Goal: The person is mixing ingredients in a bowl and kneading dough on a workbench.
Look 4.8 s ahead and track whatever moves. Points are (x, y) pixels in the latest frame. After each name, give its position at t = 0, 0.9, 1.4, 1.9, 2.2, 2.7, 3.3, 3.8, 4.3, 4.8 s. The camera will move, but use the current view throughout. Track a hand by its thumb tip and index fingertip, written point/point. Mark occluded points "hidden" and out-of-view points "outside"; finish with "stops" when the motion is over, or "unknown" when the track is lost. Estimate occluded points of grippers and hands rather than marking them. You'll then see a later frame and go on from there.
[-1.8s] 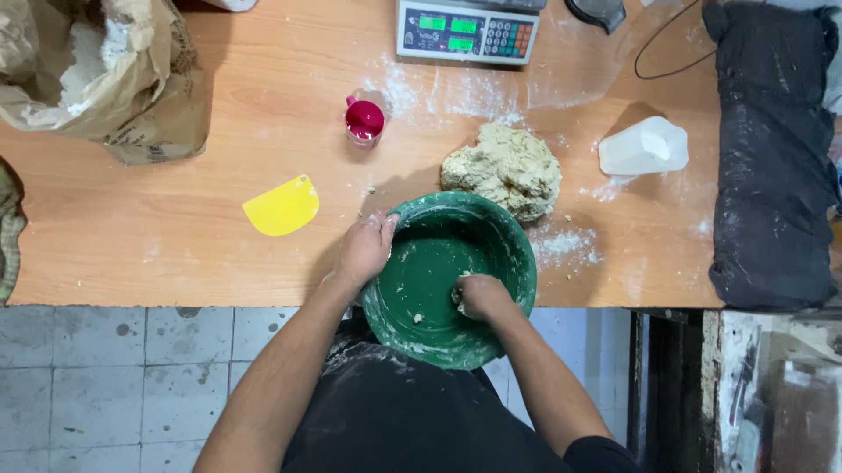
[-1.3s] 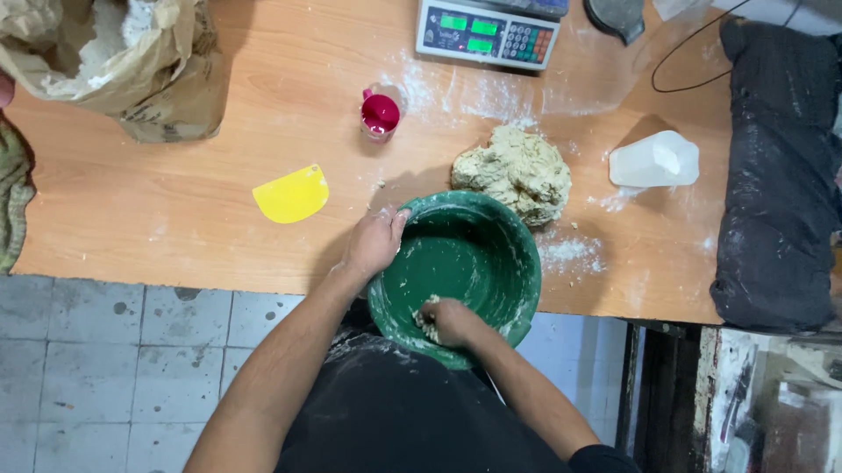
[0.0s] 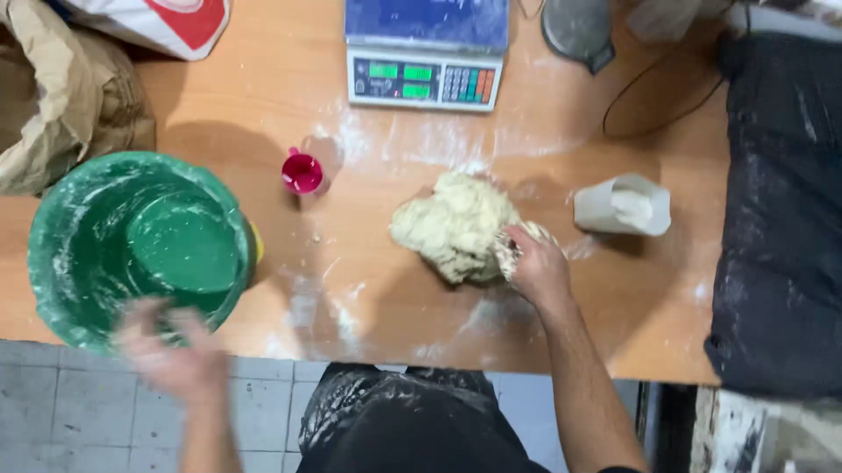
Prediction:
lump of dough: (460, 229) (446, 230) (448, 190) (458, 218) (480, 189) (454, 201) (462, 246) (500, 180) (421, 221) (434, 248)
left hand: (192, 311)/(170, 293) (435, 218)/(427, 213) (451, 136)/(421, 109) (486, 223)/(469, 198) (475, 153)/(467, 165) (463, 194)/(454, 168) (489, 265)/(480, 248) (514, 155)/(519, 155) (404, 180)/(386, 174) (459, 232)/(452, 209)
right hand: (500, 243)/(503, 229) (459, 230)/(457, 210) (462, 184)/(467, 167) (491, 232)/(511, 211) (496, 181)/(519, 165) (503, 220)/(511, 208) (485, 317)/(486, 296) (519, 194)/(541, 183) (460, 217)/(465, 198) (457, 212)/(463, 195)

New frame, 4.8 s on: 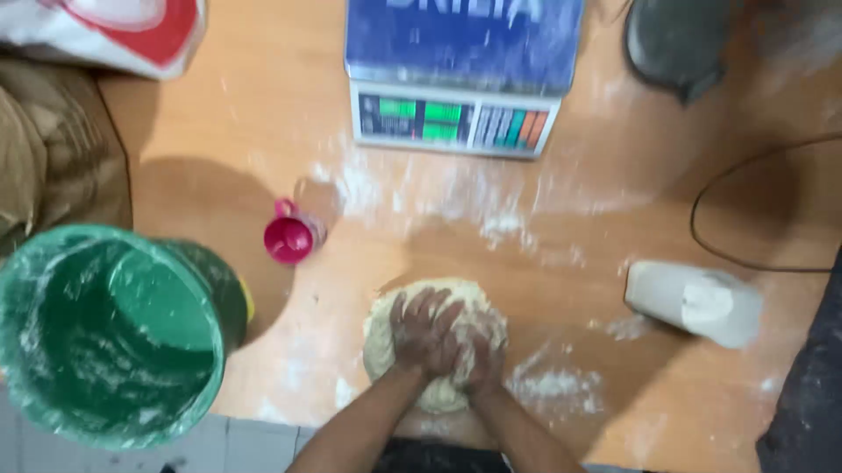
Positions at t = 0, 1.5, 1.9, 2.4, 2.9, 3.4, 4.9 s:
lump of dough: (432, 342) (444, 337) (439, 287) (393, 389) (395, 300) (396, 403) (530, 425)
left hand: (465, 311)/(461, 279) (430, 304)/(414, 309) (466, 277)/(456, 258) (372, 384)/(363, 389) (396, 247)/(387, 244) (349, 367)/(344, 380) (521, 456)/(503, 451)
right hand: (467, 281)/(477, 260) (468, 337)/(482, 318) (472, 268)/(481, 250) (426, 407)/(439, 385) (418, 304)/(423, 276) (412, 412)/(436, 393) (552, 461)/(579, 451)

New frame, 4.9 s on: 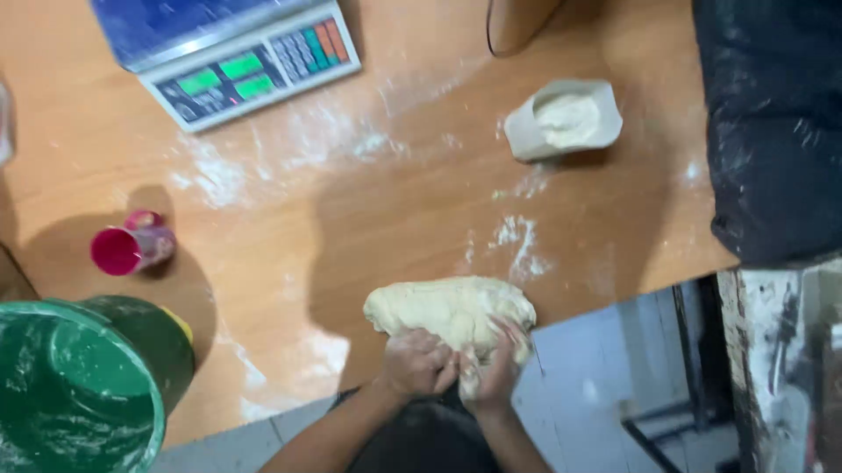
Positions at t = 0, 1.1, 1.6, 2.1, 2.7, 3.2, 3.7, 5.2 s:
lump of dough: (450, 321) (367, 313) (373, 227) (375, 130) (320, 291) (292, 215) (375, 270) (384, 299)
left hand: (454, 353)/(441, 358) (361, 317)/(357, 297) (328, 168)/(332, 167) (341, 83)/(332, 86) (271, 281)/(247, 269) (224, 164)/(213, 154) (390, 249)/(388, 229) (377, 282)/(373, 261)
right hand: (474, 341)/(496, 322) (381, 181)/(397, 151) (349, 223)/(351, 188) (375, 93)/(387, 84) (297, 300)/(291, 266) (243, 201)/(227, 169) (361, 229)/(364, 212) (374, 279)/(380, 247)

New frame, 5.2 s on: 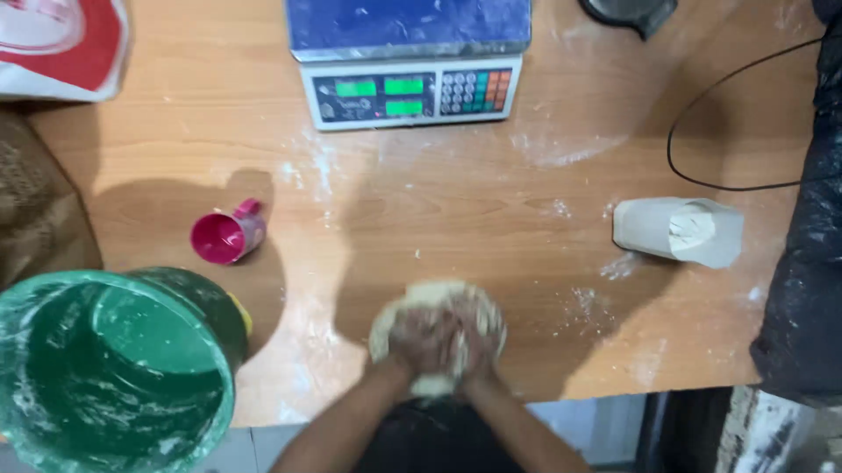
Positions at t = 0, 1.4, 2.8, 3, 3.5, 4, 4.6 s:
lump of dough: (437, 336) (416, 378) stops
left hand: (458, 330)/(461, 310) (480, 273)/(507, 282) (447, 382)/(421, 323) (460, 296)/(456, 287) (446, 299)/(437, 277) (499, 353)/(456, 315) (508, 348)/(460, 283)
right hand: (452, 325)/(461, 295) (666, 286)/(668, 272) (423, 271)/(431, 245) (438, 262)/(431, 256) (422, 315)/(421, 276) (407, 333)/(406, 301) (412, 343)/(408, 323)

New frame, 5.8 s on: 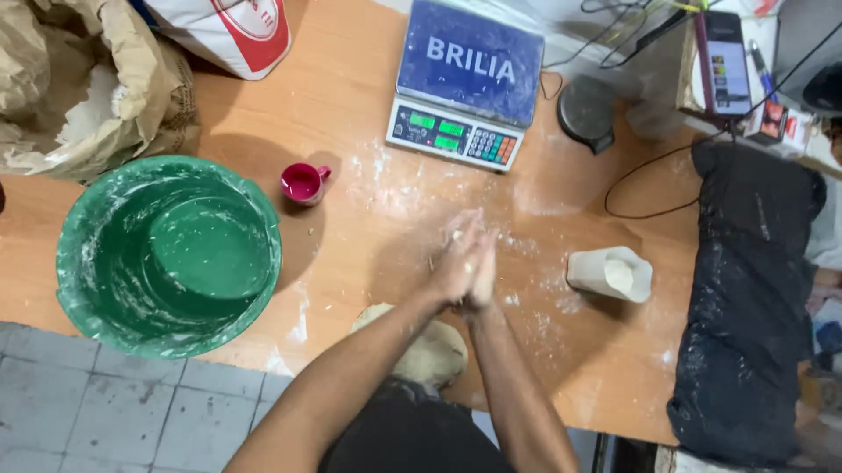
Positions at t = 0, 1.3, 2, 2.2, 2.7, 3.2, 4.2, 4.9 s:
left hand: (482, 243)/(484, 220) (501, 284)/(481, 243) (454, 224)/(456, 221) (475, 255)/(449, 238) (463, 240)/(459, 231) (467, 229)/(450, 211) (510, 290)/(479, 252) (531, 325)/(497, 297)
right hand: (498, 243)/(467, 220) (481, 258)/(441, 243) (483, 273)/(439, 261) (496, 245)/(455, 235) (494, 260)/(440, 245) (465, 260)/(443, 249) (436, 304)/(440, 275) (431, 311)/(438, 263)

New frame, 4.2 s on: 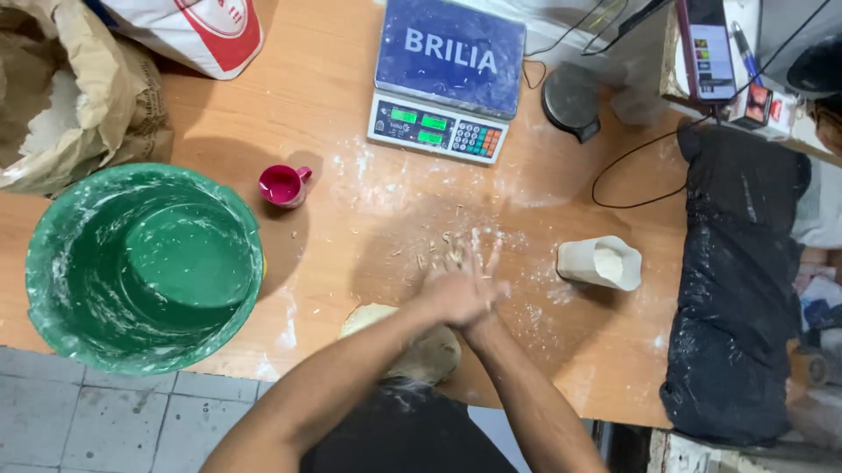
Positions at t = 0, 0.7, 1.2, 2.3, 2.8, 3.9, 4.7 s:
left hand: (508, 284)/(478, 243) (528, 321)/(495, 290) (520, 293)/(486, 261) (490, 241)/(455, 217) (517, 273)/(494, 237) (462, 289)/(467, 266) (441, 244)/(461, 233)
right hand: (432, 295)/(437, 265) (427, 303)/(436, 253) (429, 305)/(429, 266) (426, 334)/(421, 299) (455, 276)/(449, 243) (424, 240)/(438, 214) (478, 241)/(471, 215)

